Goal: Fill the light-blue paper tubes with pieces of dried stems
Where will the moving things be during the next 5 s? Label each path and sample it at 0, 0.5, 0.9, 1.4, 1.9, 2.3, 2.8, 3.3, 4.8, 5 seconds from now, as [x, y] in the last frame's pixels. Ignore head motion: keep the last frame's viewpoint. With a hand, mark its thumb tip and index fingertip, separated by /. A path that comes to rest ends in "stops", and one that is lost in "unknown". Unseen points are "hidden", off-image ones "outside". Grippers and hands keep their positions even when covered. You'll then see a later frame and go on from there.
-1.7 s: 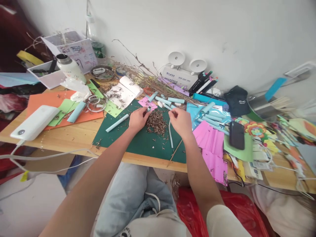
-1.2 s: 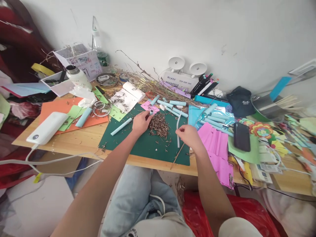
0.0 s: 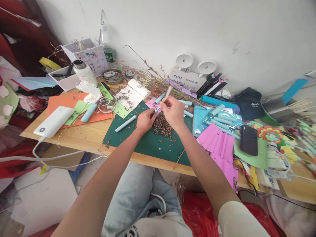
thin bent pale-blue rod: [166, 96] [162, 92] [167, 89] [160, 97] [162, 95] [161, 94] [167, 93] [161, 95] stops

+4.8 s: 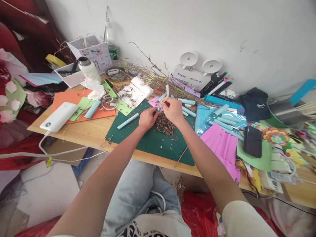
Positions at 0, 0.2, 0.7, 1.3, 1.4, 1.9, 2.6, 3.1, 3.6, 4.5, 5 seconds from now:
thin bent pale-blue rod: [167, 93] [166, 91] [165, 91] [171, 90] [166, 91] [172, 92] [175, 87] [168, 91] [163, 90] [175, 85] [168, 89]

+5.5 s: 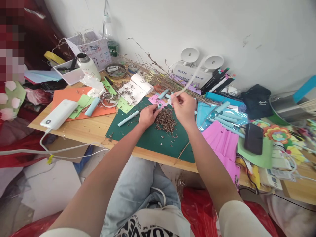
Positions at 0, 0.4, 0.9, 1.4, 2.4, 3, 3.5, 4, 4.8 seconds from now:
short light-blue paper tube: [159, 107] [159, 107] [158, 107] [150, 98] [154, 98] [139, 87] [123, 93] [110, 95] [142, 97]
thin bent pale-blue rod: [189, 82] [184, 129] [181, 131] stops
long light-blue paper tube: [128, 118] [128, 118] [128, 118] [128, 118] [128, 118] [128, 118] [128, 118] [126, 118] [134, 109]
left hand: [160, 109]/[157, 112] [160, 109]/[158, 111] [160, 109]/[158, 111] [148, 93]/[149, 98] [151, 96]/[156, 96] [142, 82]/[142, 87] [124, 90]/[126, 94] [109, 90]/[114, 95] [145, 99]/[144, 101]
right hand: [171, 95]/[170, 98] [180, 135]/[184, 141] [173, 124]/[172, 124] [178, 123]/[177, 122] [167, 118]/[163, 116] [128, 139]/[132, 124] [135, 122]/[128, 119] [130, 116]/[129, 118] [127, 136]/[131, 121]

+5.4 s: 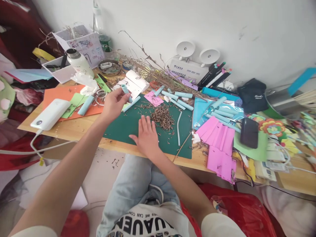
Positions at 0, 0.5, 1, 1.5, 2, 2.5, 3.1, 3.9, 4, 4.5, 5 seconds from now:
short light-blue paper tube: [127, 93] [138, 103] [141, 113] [139, 110] [140, 108] [141, 112] stops
left hand: [131, 94]/[130, 96] [141, 105]/[141, 106] [142, 116]/[140, 118] [143, 117]/[141, 113] [140, 113]/[138, 116] [164, 111]/[166, 109] [165, 111]/[165, 110] [164, 112]/[165, 111] [164, 112]/[165, 111] [164, 111]/[165, 109] [162, 111]/[162, 109]
right hand: [129, 136]/[139, 120] [149, 127]/[149, 119] [165, 112]/[161, 111] [166, 112]/[163, 111] [167, 111]/[166, 110] [167, 111]/[167, 109] [165, 112]/[164, 109] [167, 111]/[165, 110] [167, 111]/[165, 110] [167, 110]/[165, 110] [171, 110]/[168, 109]

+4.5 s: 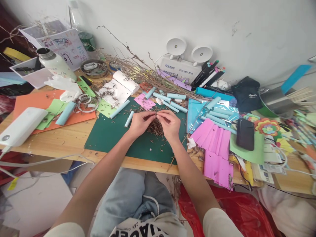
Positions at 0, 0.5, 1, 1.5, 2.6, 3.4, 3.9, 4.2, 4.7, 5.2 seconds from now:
right hand: [158, 115]/[156, 115] [163, 115]/[160, 114] [156, 124]/[155, 123] [159, 118]/[158, 116] [161, 116]/[159, 114] [157, 118]/[155, 116] [158, 119]/[154, 119] [159, 117]/[156, 115] [158, 118]/[154, 116] [158, 116]/[157, 116]

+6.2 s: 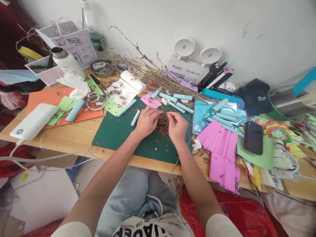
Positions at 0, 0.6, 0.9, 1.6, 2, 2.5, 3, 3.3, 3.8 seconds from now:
left hand: [159, 116]/[163, 113] [157, 113]/[160, 113] [160, 116]/[162, 116] [157, 114]/[155, 115] [159, 116]/[162, 114] [161, 117]/[162, 118] stops
right hand: [170, 114]/[166, 114] [167, 117]/[162, 115] [165, 116]/[162, 116] [157, 125]/[155, 124] [166, 116]/[163, 116] [167, 116]/[162, 117] [165, 116]/[162, 118] [170, 115]/[166, 116] [163, 118]/[161, 114]

